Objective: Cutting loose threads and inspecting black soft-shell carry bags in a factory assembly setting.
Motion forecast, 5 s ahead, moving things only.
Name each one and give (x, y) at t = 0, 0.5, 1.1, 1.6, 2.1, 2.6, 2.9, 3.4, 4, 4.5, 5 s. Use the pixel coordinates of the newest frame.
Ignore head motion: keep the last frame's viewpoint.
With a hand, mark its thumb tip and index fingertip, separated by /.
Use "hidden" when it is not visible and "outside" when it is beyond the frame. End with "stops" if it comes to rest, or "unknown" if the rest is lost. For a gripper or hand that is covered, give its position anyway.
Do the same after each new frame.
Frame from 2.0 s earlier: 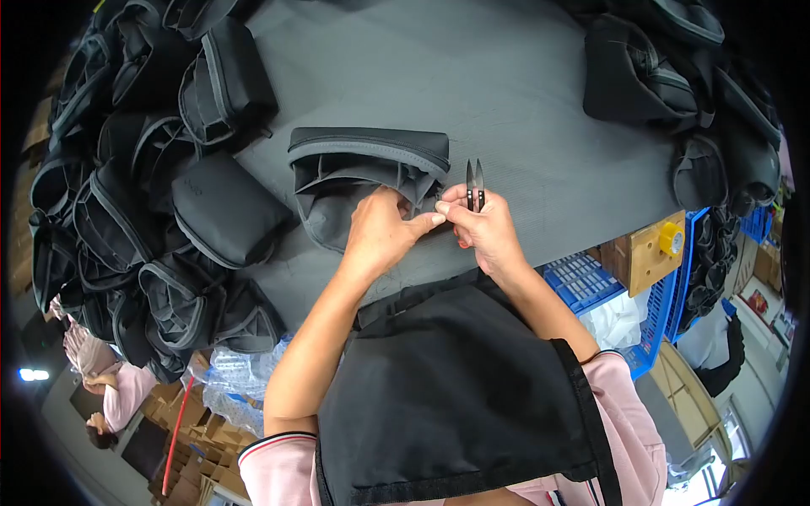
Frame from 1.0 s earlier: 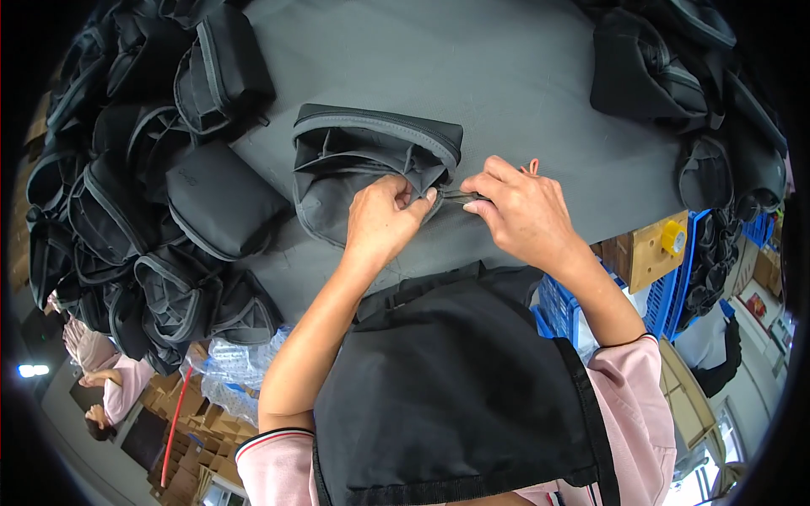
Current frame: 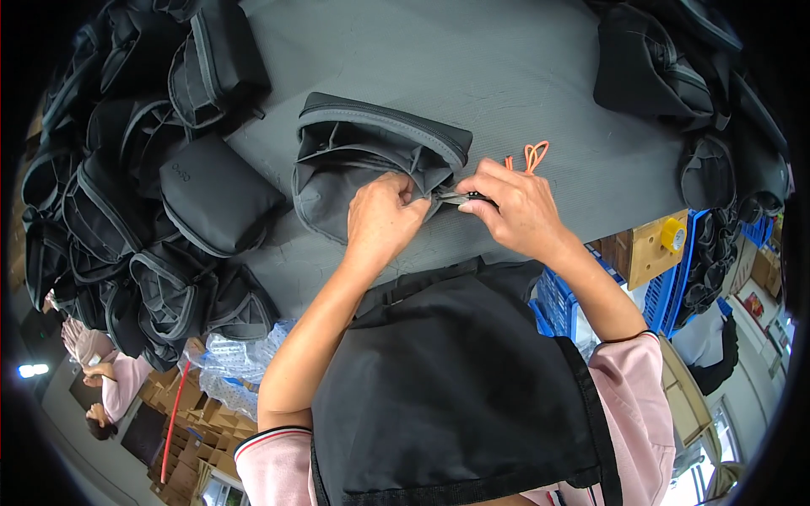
black thread snips with orange loop: (468, 197) (475, 200) (456, 209) (457, 205) (463, 187) (477, 225) (472, 228) (445, 215) (455, 225) (461, 227) (466, 205)
black zippered carry pouch: (375, 162) (370, 159) (359, 149) (356, 148) (366, 201) (375, 196) (375, 197) (362, 216) (372, 223) (374, 218) (373, 206)
left hand: (418, 204)/(408, 196) (432, 196)/(411, 193) (402, 213)/(381, 155) (394, 209)/(377, 175) (421, 238)/(424, 235) (433, 239)/(433, 217) (437, 242)/(437, 220) (412, 251)/(415, 220) (424, 263)/(428, 225) (424, 259)/(429, 222) (324, 133)/(356, 128)
right hand: (467, 205)/(468, 190) (458, 214)/(459, 188) (444, 219)/(455, 196) (443, 213)/(449, 191) (440, 213)/(437, 205) (471, 238)/(474, 212) (476, 234)/(475, 216) (447, 237)/(444, 197) (450, 234)/(460, 217) (454, 237)/(467, 218) (437, 212)/(460, 184)

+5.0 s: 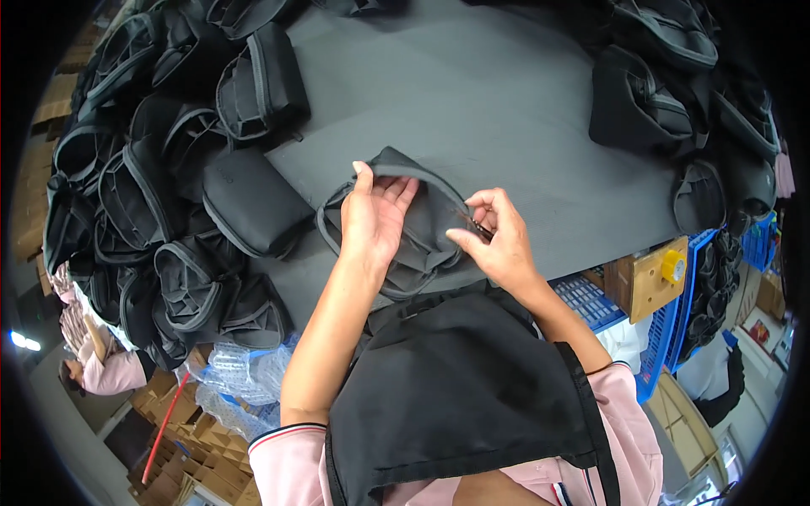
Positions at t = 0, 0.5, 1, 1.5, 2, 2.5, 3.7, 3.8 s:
black thread snips with orange loop: (477, 226) (468, 188) (473, 232) (466, 230) (478, 228) (469, 227) (472, 238) (471, 237)
black zippered carry pouch: (397, 224) (392, 242) (391, 245) (391, 245) (391, 244) (387, 254) stops
left hand: (361, 157)/(387, 156) (444, 208)/(427, 210) (437, 208)/(425, 207) (437, 206)/(428, 207) (436, 205)/(421, 224) (426, 248)/(413, 242) (435, 235)/(421, 238) (435, 235)/(421, 238)
right hand: (453, 232)/(473, 208) (447, 199)/(444, 193) (471, 239)/(474, 220) (470, 238)/(468, 221) (456, 236)/(465, 228) (449, 232)/(451, 229) (477, 244)/(471, 223) (477, 245)/(470, 223)

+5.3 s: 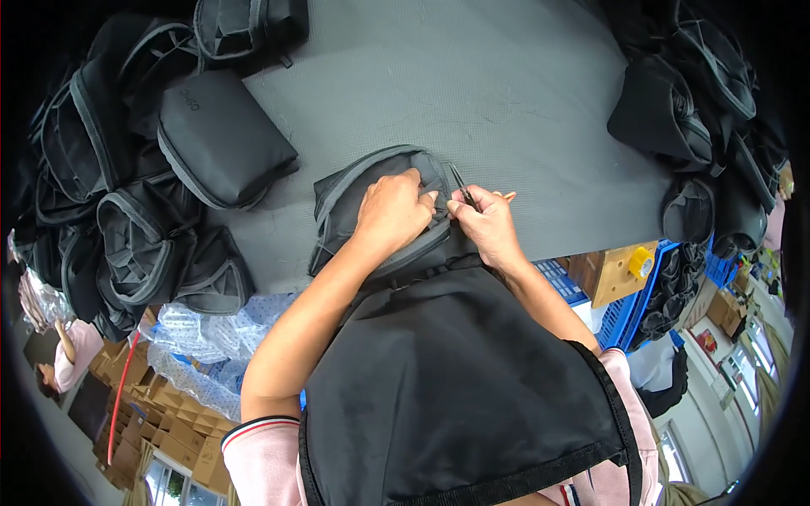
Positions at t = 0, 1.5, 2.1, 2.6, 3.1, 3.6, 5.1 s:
black thread snips with orange loop: (464, 191) (450, 176) (499, 174) (474, 204) (483, 207) (477, 226) (484, 226)
black zippered carry pouch: (382, 213) (380, 219) (385, 211) (392, 237) (393, 237) (396, 233) (399, 232)
left hand: (433, 194)/(411, 196) (429, 210)/(410, 204) (452, 209)/(431, 182) (449, 246)/(447, 208) (450, 250)/(438, 229) (453, 247)/(438, 228) (457, 248)/(454, 223)
right hand: (449, 203)/(448, 203) (420, 188)/(442, 181) (482, 179)/(494, 168) (476, 214)/(477, 189) (488, 215)/(485, 195) (477, 231)/(485, 213) (473, 232)/(483, 213)

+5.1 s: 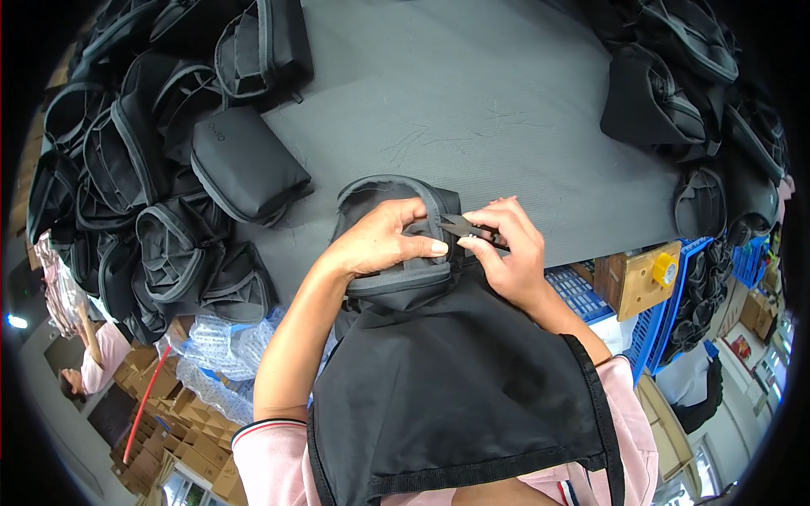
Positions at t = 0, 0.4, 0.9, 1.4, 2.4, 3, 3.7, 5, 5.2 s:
black thread snips with orange loop: (475, 231) (474, 231) (481, 234) (466, 231) (475, 234) (488, 251) (478, 252) (531, 232) (595, 156)
black zippered carry pouch: (396, 240) (397, 241) (396, 241) (397, 241) (396, 240) (395, 236) (393, 238) (56, 245) (86, 255)
left hand: (449, 252)/(448, 232) (447, 248)/(441, 234) (447, 248)/(442, 235) (446, 251)/(439, 238) (446, 249)/(448, 230) (437, 214)/(440, 206) (428, 219)/(438, 198) (75, 231)/(77, 230) (108, 248)/(106, 244)
right hand: (465, 238)/(472, 219) (460, 243)/(466, 222) (470, 237)/(480, 220) (468, 238)/(473, 226) (465, 236)/(474, 219) (481, 255)/(487, 237) (468, 259)/(472, 238) (505, 221)/(509, 204) (577, 140)/(566, 138)

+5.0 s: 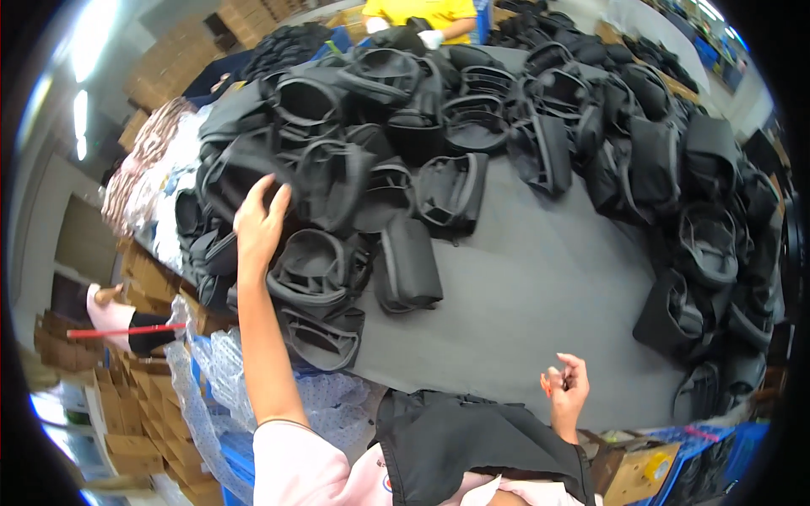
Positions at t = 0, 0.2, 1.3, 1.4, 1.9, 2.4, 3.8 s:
black thread snips with orange loop: (564, 381) (618, 339) (558, 365) (546, 378) (557, 368) (564, 373) (561, 385)
black zippered carry pouch: (244, 175) (245, 208) (288, 266) stops
black zippered carry pouch: (613, 181) (613, 181) (542, 320) (523, 329) (497, 341) (490, 370) (488, 368)
left hand: (282, 190)/(271, 189) (272, 224)/(262, 218) (414, 275)/(415, 271) (497, 321)/(506, 318) (532, 351)/(519, 348) (536, 385)/(521, 385) (527, 380)/(517, 368)
right hand: (551, 370)/(557, 359) (609, 327)/(603, 326) (564, 355)/(562, 345) (555, 369)/(551, 358) (535, 373)/(541, 374) (547, 375)/(544, 380) (555, 388)/(555, 379)

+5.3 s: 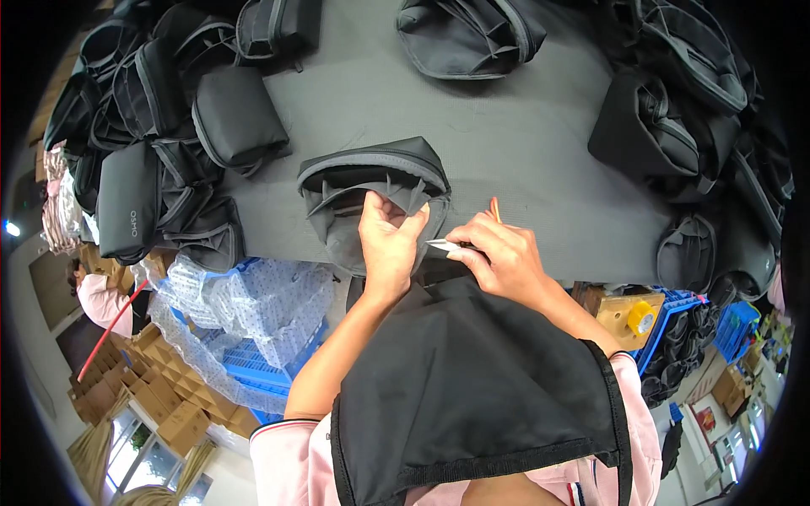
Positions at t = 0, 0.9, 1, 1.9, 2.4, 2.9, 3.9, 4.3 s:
black thread snips with orange loop: (456, 247) (463, 228) (464, 229) (475, 196) (471, 242) (471, 246) (492, 246) (485, 245)
black zippered carry pouch: (375, 202) (395, 195) (393, 191) (382, 215) (391, 212) (395, 217) (402, 227) (405, 231)
left hand: (426, 206)/(404, 195) (422, 255)/(426, 210) (404, 265)/(416, 207) (431, 261)/(432, 250) (442, 255)/(437, 239) unknown
right hand: (457, 252)/(458, 236) (438, 249)/(441, 221) (440, 250)/(444, 227) (453, 224)/(453, 200) (472, 254)/(474, 229) (475, 257)/(474, 235) (486, 253)/(483, 232) (484, 251)/(481, 232)

